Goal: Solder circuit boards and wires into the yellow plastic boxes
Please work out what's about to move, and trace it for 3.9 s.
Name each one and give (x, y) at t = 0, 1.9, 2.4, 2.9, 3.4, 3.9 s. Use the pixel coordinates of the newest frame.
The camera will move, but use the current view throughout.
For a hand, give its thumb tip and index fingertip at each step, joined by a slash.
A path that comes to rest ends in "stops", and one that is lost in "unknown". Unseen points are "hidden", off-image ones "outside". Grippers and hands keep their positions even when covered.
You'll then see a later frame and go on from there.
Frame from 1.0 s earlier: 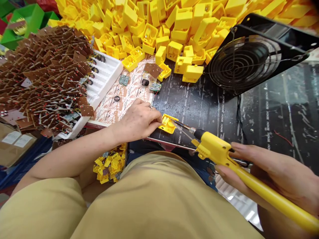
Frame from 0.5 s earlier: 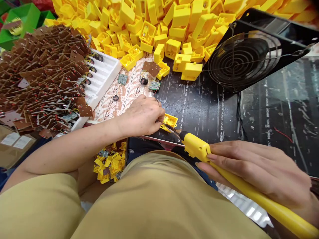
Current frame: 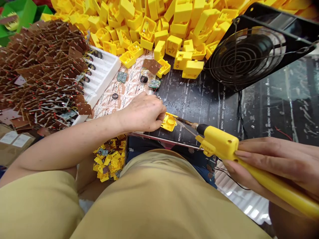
yellow soldering gun: (224, 147) hidden (194, 106) (212, 117) (212, 118) (212, 115)
yellow plastic box: (163, 68) (178, 116) (175, 117) (183, 125) (185, 125) (185, 123)
green circuit board with wires: (155, 84) (155, 84) (167, 97) (142, 111) (142, 111) (151, 121)
left hand: (157, 119)/(155, 123) (176, 118)/(178, 106) (155, 103)/(158, 97) (139, 99)/(145, 98) (155, 88)/(156, 88) (168, 107)/(168, 114)

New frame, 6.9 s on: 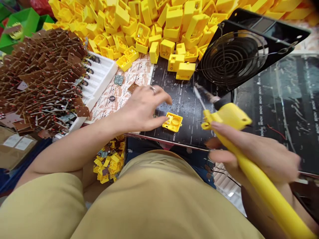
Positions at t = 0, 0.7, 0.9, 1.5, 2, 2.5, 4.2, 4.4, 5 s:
yellow soldering gun: (208, 132) (181, 108) (170, 103) (176, 106) (196, 113) (190, 114) (182, 106) (188, 103) (204, 130)
left hand: (162, 115)/(163, 109) (148, 125)/(150, 113) (144, 118)/(149, 114) (133, 98)/(133, 84) (162, 119)/(155, 117) (158, 110)/(156, 111) (160, 118)/(161, 120) (162, 119)/(162, 120) (165, 117)/(164, 120)

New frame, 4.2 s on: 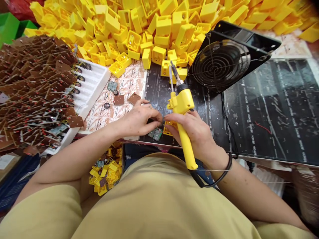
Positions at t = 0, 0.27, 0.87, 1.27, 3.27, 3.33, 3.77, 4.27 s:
yellow soldering gun: (181, 110) (187, 107) (205, 133) (218, 152) hidden hidden (238, 103) (208, 82)
yellow plastic box: (180, 75) (180, 75) (180, 75) (180, 75) (181, 100) (182, 94) (165, 92) (169, 114)
left hand: (159, 123)/(160, 125) (161, 124)/(161, 125) (164, 121)/(163, 124) (163, 121)/(163, 123) (183, 106)/(184, 95) (184, 101)/(185, 93) (173, 72)/(177, 82) (166, 89)/(164, 88)

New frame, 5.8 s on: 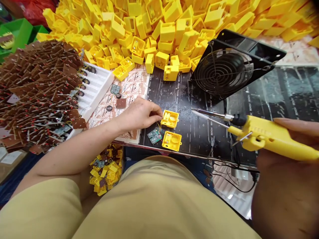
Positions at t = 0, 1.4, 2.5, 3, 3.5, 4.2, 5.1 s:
yellow soldering gun: hidden (210, 134) (232, 131) (231, 131) (225, 132) (213, 143) (234, 131)

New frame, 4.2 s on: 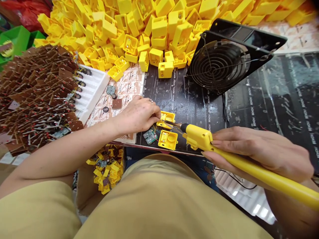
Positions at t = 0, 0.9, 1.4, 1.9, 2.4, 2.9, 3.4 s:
yellow soldering gun: (205, 141) (226, 129) (214, 111) (202, 94) (161, 81) (185, 96) hidden
yellow plastic box: (165, 69) (165, 69) (165, 71) (152, 104) (158, 100) (166, 114) (168, 113)
brown circuit board with wires: (117, 104) (117, 104) (117, 104) (117, 104) (117, 104) (137, 115) hidden
left hand: (156, 117)/(156, 120) (157, 118)/(155, 121) (161, 72)/(162, 67) (111, 77)/(115, 78) (121, 93)/(117, 94) (143, 105)/(144, 107) (155, 112)/(158, 112)
right hand: (203, 150)/(215, 151) (230, 135)/(244, 114) unknown

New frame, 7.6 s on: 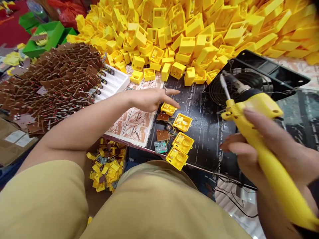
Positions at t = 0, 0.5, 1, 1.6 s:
yellow soldering gun: (257, 123) (173, 90) (198, 81) (223, 97)
green and brown circuit board: hidden (129, 93) (151, 100) (188, 126)
left hand: (154, 104)/(177, 108) (122, 93)/(123, 93) (153, 95)/(155, 99) (169, 113)/(175, 100)
right hand: (229, 139)/(241, 114) (163, 111)/(165, 99) (175, 116)/(170, 106) (190, 118)/(199, 108)

